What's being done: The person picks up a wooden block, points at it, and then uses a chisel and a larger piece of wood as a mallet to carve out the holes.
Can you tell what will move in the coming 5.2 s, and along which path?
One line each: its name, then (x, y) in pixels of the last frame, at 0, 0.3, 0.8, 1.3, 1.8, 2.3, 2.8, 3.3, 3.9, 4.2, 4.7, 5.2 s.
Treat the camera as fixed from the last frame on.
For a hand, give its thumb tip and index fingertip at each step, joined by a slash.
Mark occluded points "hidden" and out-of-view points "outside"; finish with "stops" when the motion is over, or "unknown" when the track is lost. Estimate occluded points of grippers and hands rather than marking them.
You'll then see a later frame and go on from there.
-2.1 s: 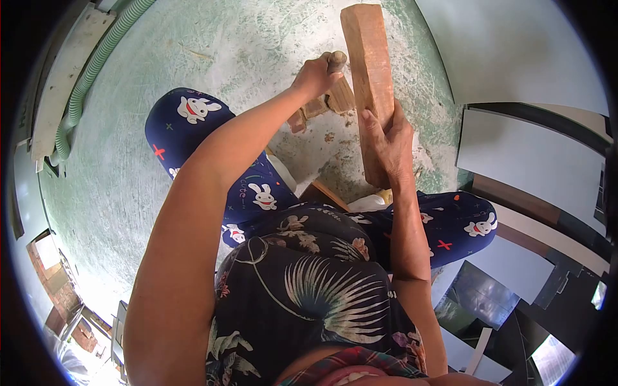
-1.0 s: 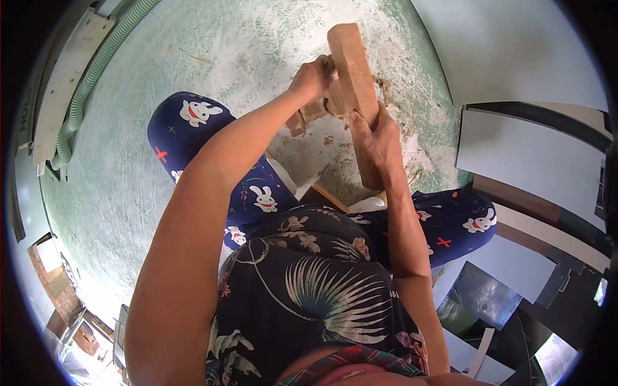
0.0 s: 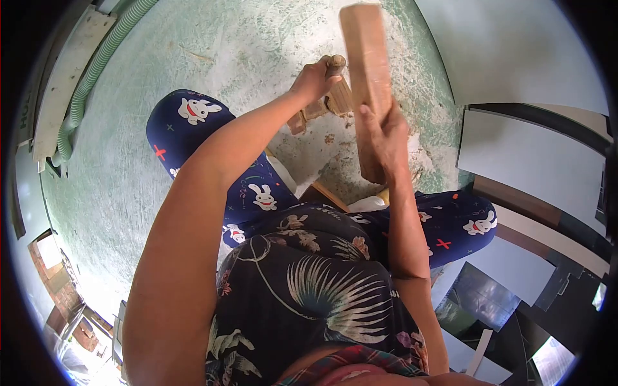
long wooden beam mallet: (371, 92) (368, 98) (363, 102) (359, 101) (358, 101) (364, 99) (382, 90) (370, 104) (387, 87) (367, 100) (366, 99) (377, 89)
wood-handled chisel: (329, 71) (330, 70) (329, 70) (329, 68) (328, 67) (333, 66) (344, 69) (341, 69) (336, 69) (334, 64) stops
left hand: (338, 78)/(329, 64) (337, 76)/(330, 61) (337, 76)/(329, 63) (338, 75)/(331, 61) (337, 76)/(332, 59) (342, 73)/(336, 59) (349, 77)/(345, 62) (346, 76)/(341, 62) (341, 78)/(334, 63) stops
right hand: (362, 108)/(377, 95) (362, 112)/(380, 101) (358, 114)/(372, 105) (356, 112)/(368, 102) (355, 114)/(371, 102) (359, 113)/(378, 97) (368, 108)/(386, 94) (367, 111)/(383, 100) (372, 109)/(390, 92) (362, 116)/(378, 100) (359, 114)/(374, 101) (366, 109)/(384, 93)

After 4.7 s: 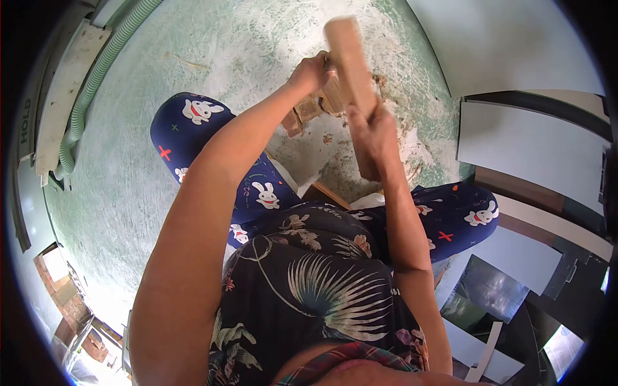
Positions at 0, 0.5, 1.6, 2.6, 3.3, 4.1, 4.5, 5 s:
long wooden beam mallet: (359, 95) (368, 85) (368, 88) (357, 91) (355, 96) (358, 92) (356, 93) (343, 87)
wood-handled chisel: (325, 66) (328, 64) (331, 68) (321, 64) (320, 61) (309, 69) stops
left hand: (333, 73)/(324, 62) (333, 72)/(325, 59) (334, 75)/(329, 62) (327, 71)/(320, 58) (324, 67)/(321, 56) (314, 76)/(310, 64) stops
right hand: (353, 110)/(368, 97) (358, 104)/(376, 88) (359, 107)/(375, 92) (349, 106)/(366, 91) (348, 111)/(365, 93) (352, 109)/(371, 91) (350, 111)/(368, 91) (336, 115)/(354, 89)

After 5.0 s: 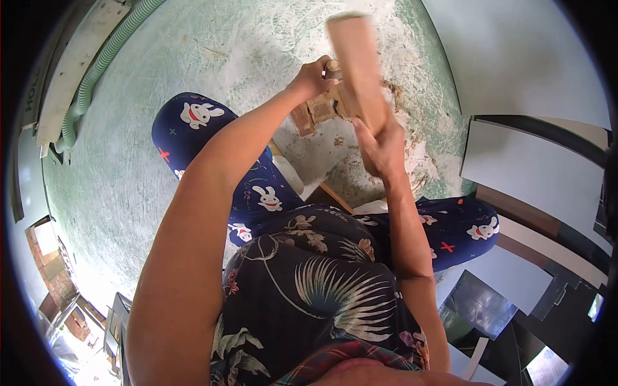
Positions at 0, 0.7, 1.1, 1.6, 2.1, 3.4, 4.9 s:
long wooden beam mallet: (367, 95) (380, 100) (380, 93) (378, 100) (371, 95) (384, 100) (365, 104)
right hand: (358, 122)/(377, 99) (371, 117)/(389, 102) (369, 115)/(385, 98) (370, 115)/(386, 104) (362, 117)/(377, 102) (373, 116)/(390, 103) (358, 124)/(372, 113)

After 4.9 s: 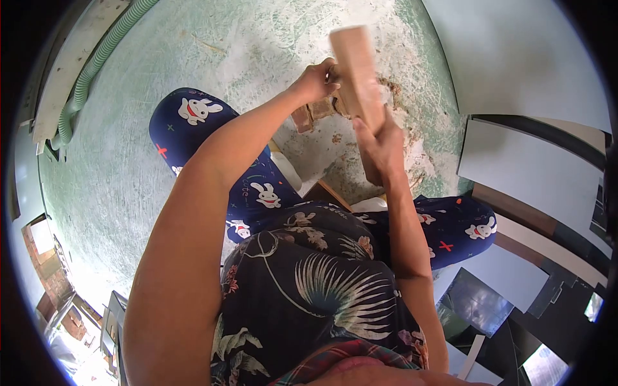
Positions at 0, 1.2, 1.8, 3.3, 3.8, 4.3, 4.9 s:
long wooden beam mallet: (366, 101) (380, 98) (377, 98) (372, 99) (364, 106) (370, 103) (371, 105)
left hand: (336, 87)/(334, 70) (339, 74)/(333, 60) (341, 80)/(338, 66) (340, 78)/(339, 62) (334, 77)/(333, 68) (338, 77)/(335, 63) (334, 73)/(332, 62)
right hand: (359, 121)/(373, 110) (369, 115)/(385, 103) (367, 115)/(384, 103) (363, 118)/(381, 104) (357, 122)/(372, 110) (362, 120)/(378, 108) (363, 120)/(379, 108)

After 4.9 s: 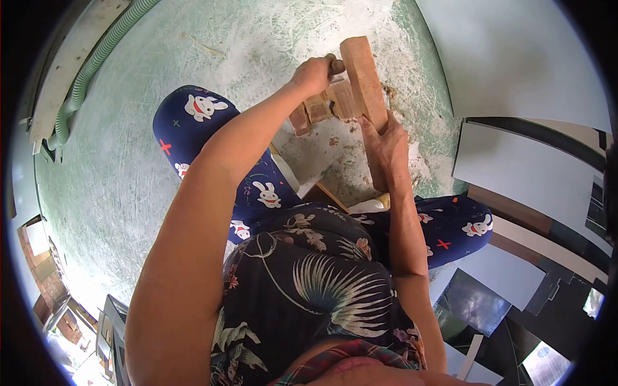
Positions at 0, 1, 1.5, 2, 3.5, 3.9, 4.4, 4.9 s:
long wooden beam mallet: (370, 107) (377, 112) (409, 110) (395, 125) (414, 121) (411, 122) (409, 119) (404, 118)
wood-handled chisel: (331, 69) (315, 66) (268, 103) (260, 113) stops
notched wooden block with holes: (323, 106) (323, 106) (323, 106) (327, 114) (349, 101) (344, 106) (346, 105) (342, 109)
left hand: (333, 76)/(331, 66) (313, 71)/(314, 64) (285, 116)/(286, 105) (305, 114)/(299, 99) (338, 104)/(348, 101) (329, 110)/(340, 105) (324, 114)/(333, 85) (321, 113)/(329, 105)
right hand: (362, 121)/(377, 110) (371, 121)/(383, 115) (402, 115)/(412, 114) (390, 127)/(399, 126) (410, 123)/(419, 124) (408, 124)/(416, 125) (406, 120)/(414, 122) (400, 120)/(410, 120)

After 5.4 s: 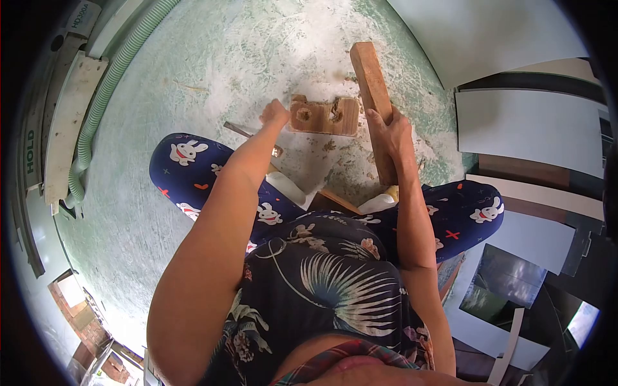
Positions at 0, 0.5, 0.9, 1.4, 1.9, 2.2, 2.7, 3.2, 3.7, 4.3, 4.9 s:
long wooden beam mallet: (378, 109) (374, 109) (382, 101) (382, 96) (393, 89) (400, 88) (389, 94) (380, 98) (368, 100) (364, 98) (360, 100)
wood-handled chisel: (250, 136) (250, 136) (252, 136) (266, 128) (294, 90) (296, 100) (307, 104) (310, 100) (313, 90) (318, 89) (324, 92)
notched wooden block with holes: (323, 117) (331, 117) (337, 120) stops
left hand: (286, 111)/(280, 104) (296, 122)/(297, 114) (276, 147)/(277, 142) (286, 135)/(288, 127) (298, 87)/(290, 76) (306, 99)/(299, 91) (316, 104)/(306, 96) (321, 99)/(311, 95) (326, 90)/(313, 86) (331, 89)/(317, 83) (332, 99)/(324, 88)
right hand: (372, 112)/(385, 110) (368, 112)/(381, 110) (376, 104)/(389, 101) (377, 97)/(389, 93) (388, 91)/(393, 88) (396, 93)/(398, 90) (384, 103)/(391, 94) (373, 108)/(384, 97) (360, 111)/(376, 95) (357, 112)/(371, 97) (353, 115)/(369, 98)

